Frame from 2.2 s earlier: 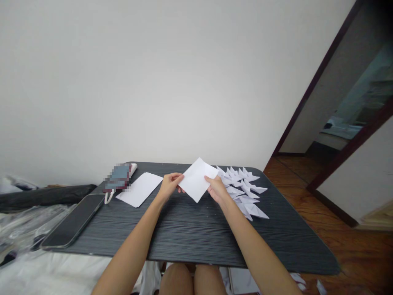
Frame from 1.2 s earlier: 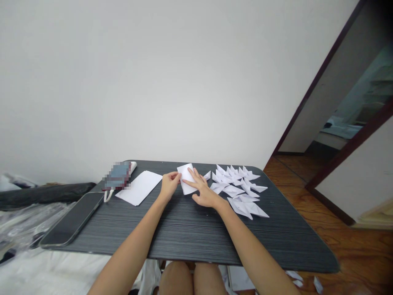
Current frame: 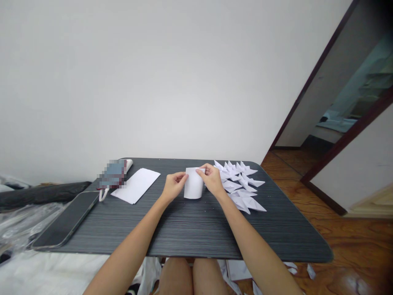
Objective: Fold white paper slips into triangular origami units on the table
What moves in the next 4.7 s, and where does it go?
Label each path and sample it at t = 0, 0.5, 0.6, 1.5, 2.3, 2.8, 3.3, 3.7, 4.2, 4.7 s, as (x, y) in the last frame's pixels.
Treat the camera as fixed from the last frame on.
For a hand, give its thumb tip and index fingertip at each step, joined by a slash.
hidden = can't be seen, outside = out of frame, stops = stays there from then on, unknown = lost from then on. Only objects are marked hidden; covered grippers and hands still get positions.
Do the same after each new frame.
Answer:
white paper slip: (194, 183) (193, 183) (190, 179) (183, 173) (192, 180) (194, 173) (193, 179) (194, 182) stops
left hand: (189, 176)/(191, 175) (187, 174)/(188, 175) (185, 173)/(186, 173) (176, 167)/(176, 167) (182, 177)/(185, 177) (188, 179)/(191, 178) (187, 175)/(187, 172) (188, 177)/(188, 174) (188, 177)/(189, 177) (189, 177)/(189, 174)
right hand: (197, 170)/(199, 171) (199, 169)/(198, 173) (197, 171)/(196, 175) (194, 185)/(192, 188) (201, 174)/(199, 175) (198, 171)/(197, 168) (196, 174)/(197, 171) (200, 172)/(199, 172) (198, 172)/(198, 172) (198, 173)/(202, 174)

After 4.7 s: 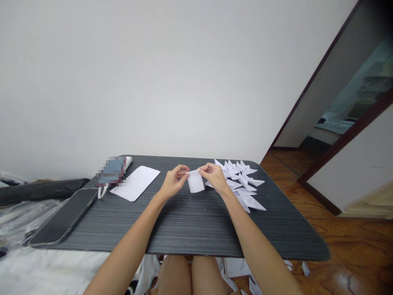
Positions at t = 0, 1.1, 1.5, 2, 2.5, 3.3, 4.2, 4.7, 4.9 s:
white paper slip: (196, 181) (198, 175) (185, 182) (185, 182) (193, 174) stops
left hand: (190, 175)/(190, 172) (197, 179)/(195, 183) (182, 169)/(182, 179) (180, 169)/(180, 179) (190, 175)/(193, 170) (183, 171)/(184, 169) (185, 172)/(184, 170) stops
right hand: (199, 171)/(203, 172) (203, 165)/(201, 166) (192, 173)/(189, 174) (190, 173)/(187, 175) (198, 168)/(196, 169) (196, 171)/(191, 165) (195, 173)/(191, 163) (194, 172)/(194, 167) (192, 174)/(188, 170)

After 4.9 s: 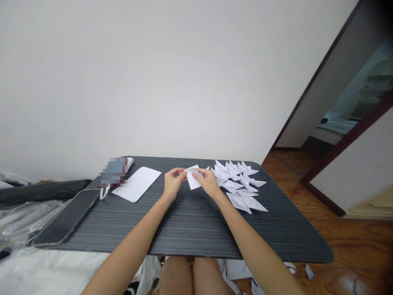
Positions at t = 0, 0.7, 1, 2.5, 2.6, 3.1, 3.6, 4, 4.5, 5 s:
white paper slip: (193, 177) (195, 176) (195, 177) (195, 179) (194, 181) (195, 183) (193, 179) (193, 173) (195, 168) (196, 168)
right hand: (193, 174)/(190, 170) (198, 178)/(189, 176) (198, 178)/(190, 177) (195, 175)/(192, 179) (195, 178)/(192, 181) (195, 183)/(192, 179) (194, 182)/(194, 184) (195, 176)/(191, 176) (196, 172)/(194, 171) (197, 171)/(196, 174)

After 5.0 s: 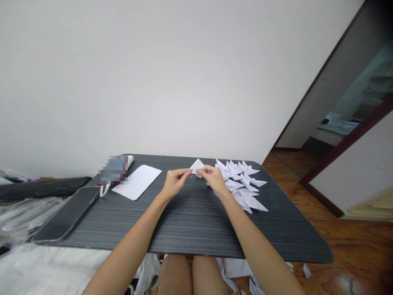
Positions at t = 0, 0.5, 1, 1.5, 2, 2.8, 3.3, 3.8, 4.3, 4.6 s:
white paper slip: (197, 166) (198, 170) (199, 171) (198, 173) (197, 171) (191, 168) (190, 168) (186, 177) (177, 186) (188, 182)
left hand: (190, 174)/(194, 171) (192, 173)/(194, 167) (193, 174)/(195, 170) (195, 176)/(195, 171) (190, 174)/(192, 165) (188, 168)/(191, 166) (189, 170)/(193, 169) (182, 171)/(188, 172) (192, 176)/(196, 178) (189, 175)/(188, 175)
right hand: (198, 170)/(197, 172) (198, 169)/(200, 173) (197, 171)/(201, 169) (197, 176)/(195, 168) (200, 175)/(197, 169) (192, 172)/(189, 167) (192, 173)/(187, 168) (191, 179)/(184, 179) (189, 178)/(186, 176) (195, 175)/(193, 176)

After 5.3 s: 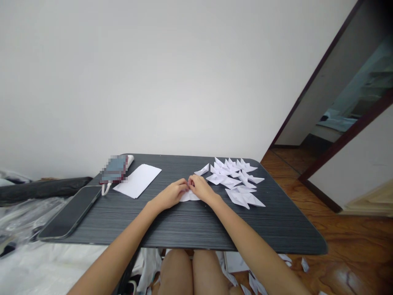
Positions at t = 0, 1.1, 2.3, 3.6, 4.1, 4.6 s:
left hand: (186, 192)/(190, 193) (187, 200)/(189, 198) (179, 191)/(185, 188) (184, 193)/(184, 189) (184, 198)/(185, 200) (185, 193)/(183, 193)
right hand: (191, 185)/(189, 186) (194, 196)/(190, 197) (200, 193)/(193, 191) (191, 193)/(193, 190) (195, 197)/(194, 200) (195, 194)/(197, 193)

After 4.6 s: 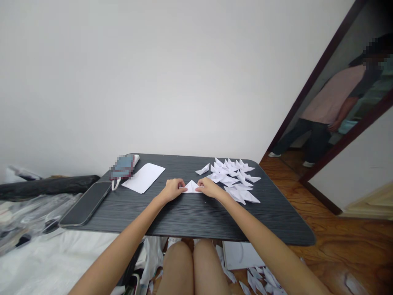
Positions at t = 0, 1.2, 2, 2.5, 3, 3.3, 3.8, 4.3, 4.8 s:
white paper slip: (191, 188) (190, 186) (193, 164) (196, 167) (197, 170) (196, 163) (193, 162) (192, 161) (194, 166)
left hand: (187, 189)/(185, 189) (185, 188)/(184, 185) (187, 163)/(192, 165) (189, 168)/(191, 168) (189, 167)/(191, 166) (187, 167)/(187, 163) (185, 164)/(185, 164) (183, 162)/(183, 161) (186, 166)/(187, 166)
right hand: (196, 190)/(198, 190) (195, 188)/(195, 186) (200, 166)/(199, 165) (208, 164)/(205, 161) (205, 168)/(202, 166) (208, 162)/(206, 162) (201, 163)/(203, 166) (201, 165)/(202, 165) (204, 166)/(202, 167)

